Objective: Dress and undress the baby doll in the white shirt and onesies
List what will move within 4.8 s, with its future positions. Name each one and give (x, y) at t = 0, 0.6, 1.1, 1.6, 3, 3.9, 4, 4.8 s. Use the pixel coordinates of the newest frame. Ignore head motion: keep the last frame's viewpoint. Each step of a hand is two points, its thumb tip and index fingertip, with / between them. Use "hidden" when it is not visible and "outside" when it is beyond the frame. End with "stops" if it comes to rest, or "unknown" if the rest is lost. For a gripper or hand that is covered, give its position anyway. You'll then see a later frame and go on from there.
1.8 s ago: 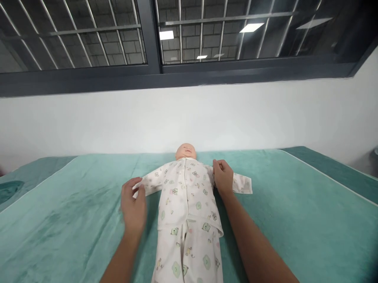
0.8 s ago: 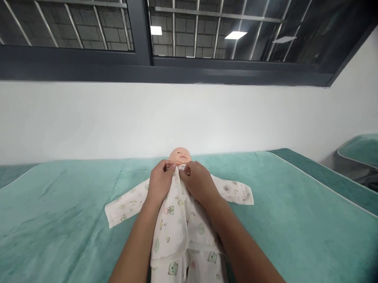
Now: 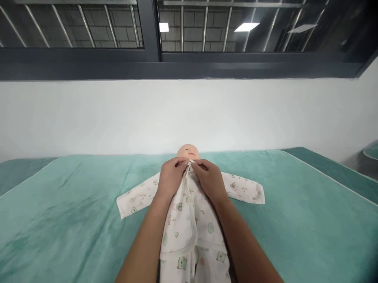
left hand: (187, 162)/(191, 164) (187, 162)/(188, 163) (189, 162)/(189, 162) (187, 162)/(189, 164) (185, 166)/(187, 158) (183, 163)/(183, 161) (184, 166)/(184, 165) (188, 174)/(188, 179)
right hand: (194, 163)/(191, 166) (195, 164)/(192, 168) (194, 163)/(192, 167) (192, 165)/(189, 168) (188, 170)/(187, 164) (193, 166)/(191, 164) (194, 167)/(194, 170) (192, 176)/(195, 183)

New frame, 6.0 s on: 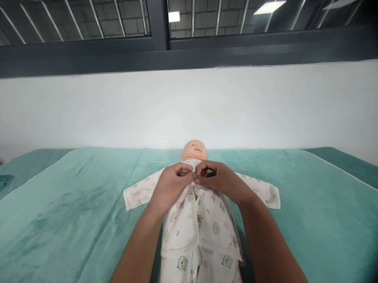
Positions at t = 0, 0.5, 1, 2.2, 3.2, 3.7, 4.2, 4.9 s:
left hand: (194, 173)/(195, 172) (193, 175)/(190, 169) (191, 170)/(194, 167) (183, 172)/(193, 162) (192, 202)/(192, 203) (190, 199)/(190, 203) (194, 199)/(193, 201) (196, 199)/(194, 202)
right hand: (196, 179)/(198, 178) (195, 178)/(197, 173) (199, 176)/(198, 172) (206, 168)/(193, 164) (199, 197)/(208, 211) (202, 207)/(203, 209) (201, 209)/(204, 211) (200, 215)/(204, 212)

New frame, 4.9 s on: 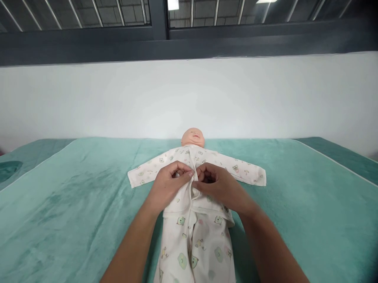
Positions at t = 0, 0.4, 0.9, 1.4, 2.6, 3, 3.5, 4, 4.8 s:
white printed baby shirt: (194, 179) (194, 179) (194, 179) (193, 179) (193, 176) (193, 177) (194, 180) (196, 185) (194, 188)
left hand: (193, 171)/(192, 175) (194, 172)/(191, 176) (194, 174)/(189, 175) (192, 175)/(190, 173) (191, 185)/(190, 179) (194, 178)/(191, 172) (182, 176)/(194, 176) (179, 177)/(188, 178) outside
right hand: (196, 183)/(200, 182) (195, 183)/(194, 175) (192, 186)/(192, 178) (198, 172)/(194, 175) (207, 196)/(217, 200) (196, 211)/(198, 228) (206, 182)/(201, 190) (196, 243)/(194, 249) outside

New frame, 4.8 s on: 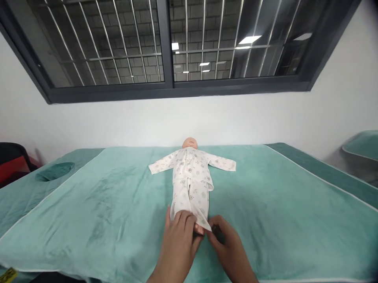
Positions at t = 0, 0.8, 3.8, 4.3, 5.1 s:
white onesie with teal prints: hidden hidden (216, 215) (224, 223) (247, 185)
left hand: (195, 235)/(199, 225) (179, 231)/(179, 217) (194, 239)/(184, 212) (192, 210)/(190, 195) (177, 192)/(182, 186)
right hand: (208, 228)/(208, 232) (192, 225)/(184, 221) unknown

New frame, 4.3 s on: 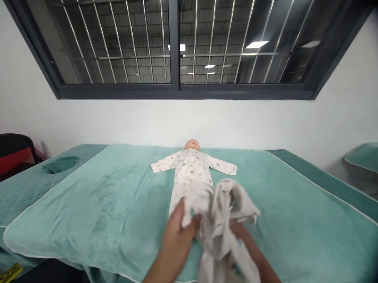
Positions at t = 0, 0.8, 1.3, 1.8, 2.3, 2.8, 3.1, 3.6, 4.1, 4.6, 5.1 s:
white onesie with teal prints: (223, 224) (247, 189) (254, 193) stops
left hand: (194, 209)/(192, 195) (179, 192)/(184, 185) (184, 152)/(187, 149) (184, 153)/(191, 149) (187, 153)/(193, 152) (187, 156)/(193, 153) (188, 155)/(193, 153) (188, 156)/(193, 155) (188, 159)/(191, 156) (192, 160)/(193, 162) (191, 160)/(194, 162)
right hand: (220, 217)/(211, 211) (245, 194)/(248, 181) (197, 157)/(197, 155) (191, 150)/(193, 154) (200, 152)/(201, 157) (191, 157)/(196, 159) (194, 157)/(197, 159) (196, 156)/(195, 159) (198, 155)/(201, 160) (194, 166)/(197, 167) (197, 163)/(199, 167)

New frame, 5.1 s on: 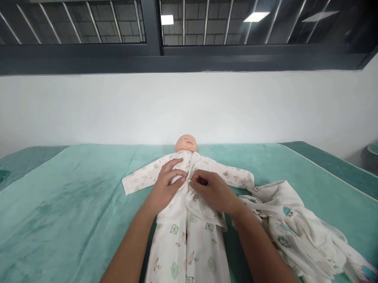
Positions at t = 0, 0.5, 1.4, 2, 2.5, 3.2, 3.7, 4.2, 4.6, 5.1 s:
white printed baby shirt: (188, 182) (188, 180) (187, 179) (189, 176) (189, 173) (193, 168) (189, 166) (190, 167) (185, 170) (185, 172)
left hand: (184, 176)/(189, 178) (183, 176)/(187, 181) (181, 177)/(185, 182) (185, 180)/(186, 170) (174, 171)/(177, 171) (137, 169)/(138, 163) (163, 163)/(163, 158) (155, 161)/(157, 161) (157, 160)/(157, 166) (155, 162)/(157, 166)
right hand: (194, 182)/(198, 189) (194, 178)/(192, 183) (191, 177)/(190, 182) (200, 171)/(202, 176) (209, 167)/(209, 171) (248, 181)/(248, 176) (209, 161)/(212, 156) (229, 162)/(228, 159) (164, 163)/(163, 164) unknown

